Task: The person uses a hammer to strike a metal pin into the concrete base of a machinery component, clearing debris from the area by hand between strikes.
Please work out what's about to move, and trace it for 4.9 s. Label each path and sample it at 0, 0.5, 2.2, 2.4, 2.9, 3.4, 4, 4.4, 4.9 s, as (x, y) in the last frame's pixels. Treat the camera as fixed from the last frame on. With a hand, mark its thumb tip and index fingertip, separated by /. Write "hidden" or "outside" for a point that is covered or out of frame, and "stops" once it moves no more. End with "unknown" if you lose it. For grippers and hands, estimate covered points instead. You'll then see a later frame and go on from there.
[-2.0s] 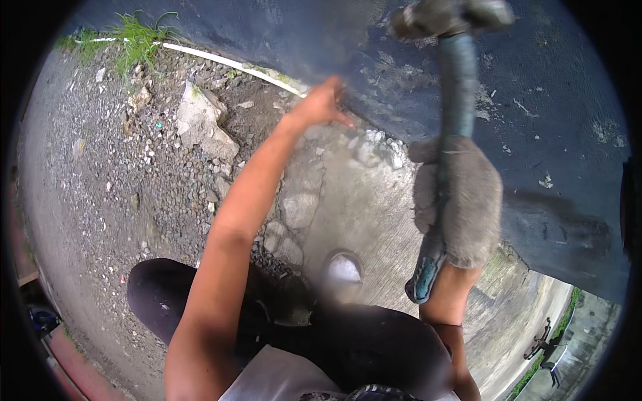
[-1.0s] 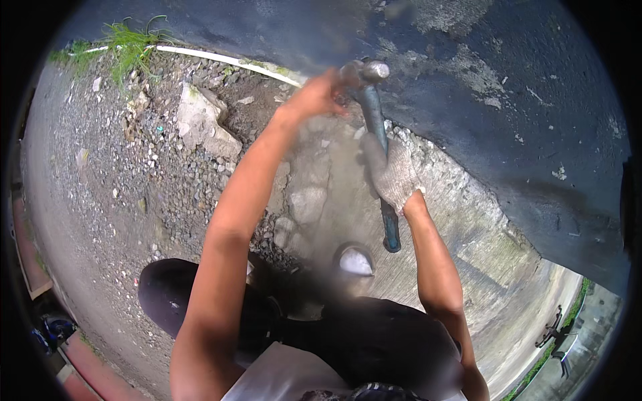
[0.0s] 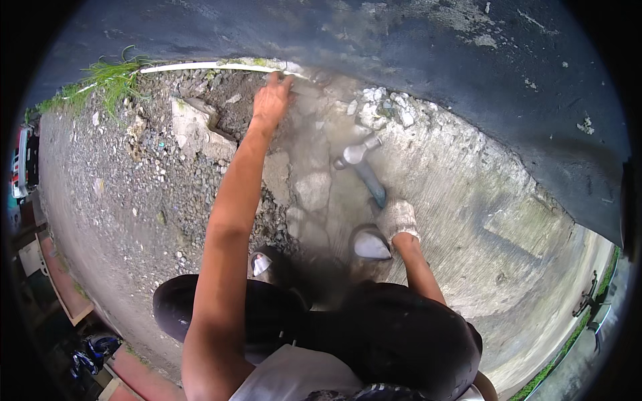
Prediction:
ball-peen hammer with blue handle: (377, 190) (380, 198) (416, 182) (487, 191) (529, 204) (499, 178) (508, 176) (582, 218) (522, 166)
metal chisel pin: hidden hidden (342, 56) (366, 83) (378, 101) (373, 84) (376, 83) (389, 84) (369, 77)
left hand: (295, 96)/(294, 78) (287, 93)/(293, 80) (364, 50)/(367, 52) (389, 67)/(379, 82) (404, 87)/(388, 100) (397, 67)/(389, 78) (399, 65)/(388, 80) (413, 69)/(403, 80) (391, 66)/(384, 70)
right hand: (374, 202)/(385, 193) (375, 200)/(384, 191) (400, 199)/(404, 190) (431, 209)/(426, 170) (511, 225)/(481, 196) (476, 177)/(451, 182) (471, 166)/(452, 163) (556, 219)/(503, 207) (503, 176)/(475, 177)

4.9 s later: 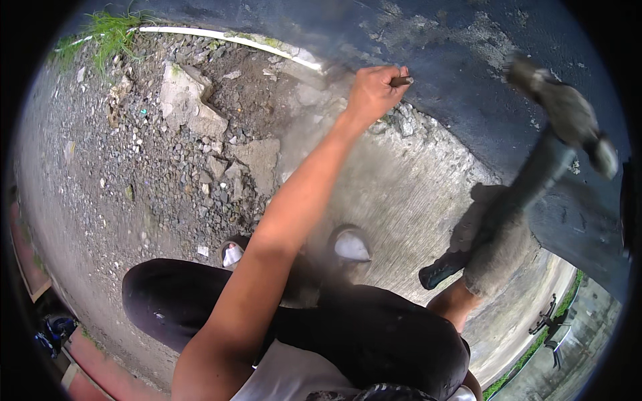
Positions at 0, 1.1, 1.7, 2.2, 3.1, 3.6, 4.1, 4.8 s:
ball-peen hammer with blue handle: (522, 190) (506, 191) (496, 202) (447, 184) (466, 191) (524, 244) (423, 192) (412, 197)
metal chisel pin: (383, 82) (387, 90) (381, 96) (376, 96) (387, 94) (382, 95) (368, 130) (333, 154)
left hand: (408, 77)/(399, 79) (413, 87)/(401, 90) (408, 94)/(399, 93) (406, 92)/(390, 96) (414, 91)/(399, 96) (408, 93)/(397, 94) (386, 136)/(381, 139) (302, 71)/(271, 65)
right hand: (506, 196)/(478, 193) (497, 192)/(468, 192) (495, 194)/(467, 203) (447, 182)/(425, 193) (442, 179)/(426, 185) (531, 253)/(495, 230) (417, 186)/(407, 199) (403, 193)/(399, 204)

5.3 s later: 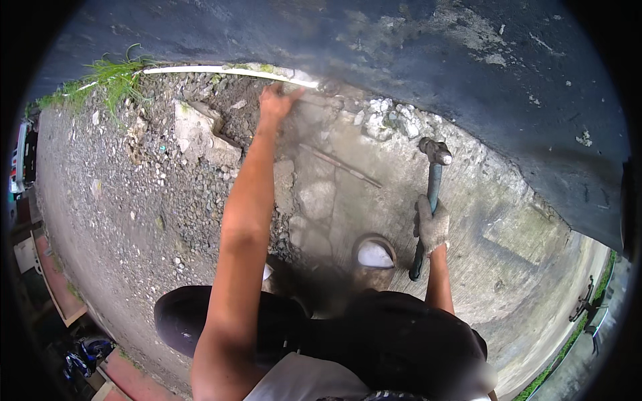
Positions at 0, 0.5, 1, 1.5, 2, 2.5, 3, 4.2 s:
left hand: (304, 90)/(273, 83) (305, 89)/(273, 81) (335, 109)/(305, 95) (342, 106)/(322, 98) (346, 107)/(328, 99) (344, 105)/(327, 105) (341, 103)/(327, 96) (392, 129)/(377, 100)

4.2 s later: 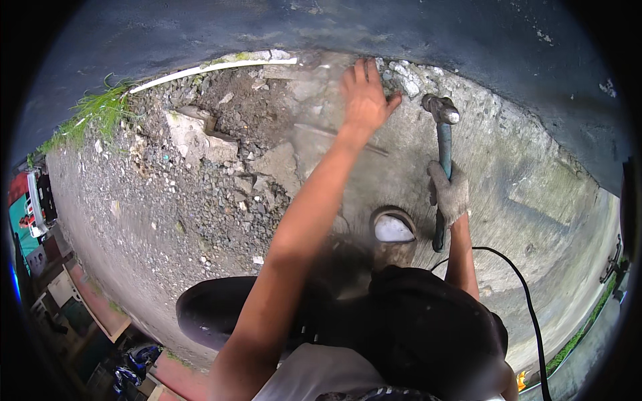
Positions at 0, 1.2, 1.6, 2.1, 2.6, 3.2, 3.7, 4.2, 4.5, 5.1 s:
ball-peen hammer with blue handle: (444, 165) (478, 160) (541, 222) (498, 157) (560, 227) (560, 220) (586, 215) (495, 150) (494, 148) (549, 179)
metal chisel pin: (341, 138) (368, 71) (361, 69) (365, 71) (362, 62) (360, 64) (367, 62) (359, 65) (368, 63) (363, 81)
left hand: (390, 90)/(366, 61) (398, 78)/(397, 62) (396, 77)/(385, 60) (393, 77)/(387, 66) (390, 63)/(381, 54) (386, 65)/(377, 55) (392, 63)/(385, 54) (381, 68)/(375, 59) (391, 67)/(385, 54) (370, 80)/(368, 73)
right hand: (432, 163)/(433, 173) (467, 165)/(458, 160) (531, 215)/(497, 192) (477, 165)/(468, 161) (530, 209)/(503, 189) (533, 207)/(503, 202) (570, 198)/(523, 171) (485, 153)/(467, 155) (457, 139)/(446, 147) (536, 173)/(517, 167)

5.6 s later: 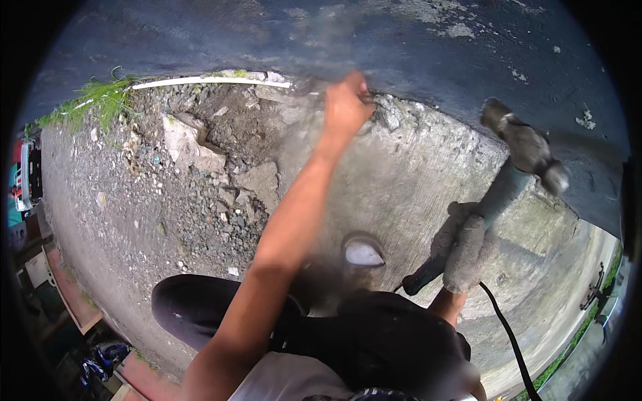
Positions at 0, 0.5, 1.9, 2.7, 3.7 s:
ball-peen hammer with blue handle: (488, 209) (491, 215) (393, 172) (427, 188) (434, 186)
metal chisel pin: (351, 96) (360, 99) (332, 104) (356, 166) (356, 166)
left hand: (369, 95)/(364, 88) (377, 98)/(376, 89) (343, 93)/(335, 88) (301, 92)/(255, 87) (320, 106)/(312, 93)
right hand: (475, 214)/(459, 208) (484, 221)/(455, 211) (386, 165)/(382, 180) (418, 182)/(412, 192) (425, 181)/(420, 190)

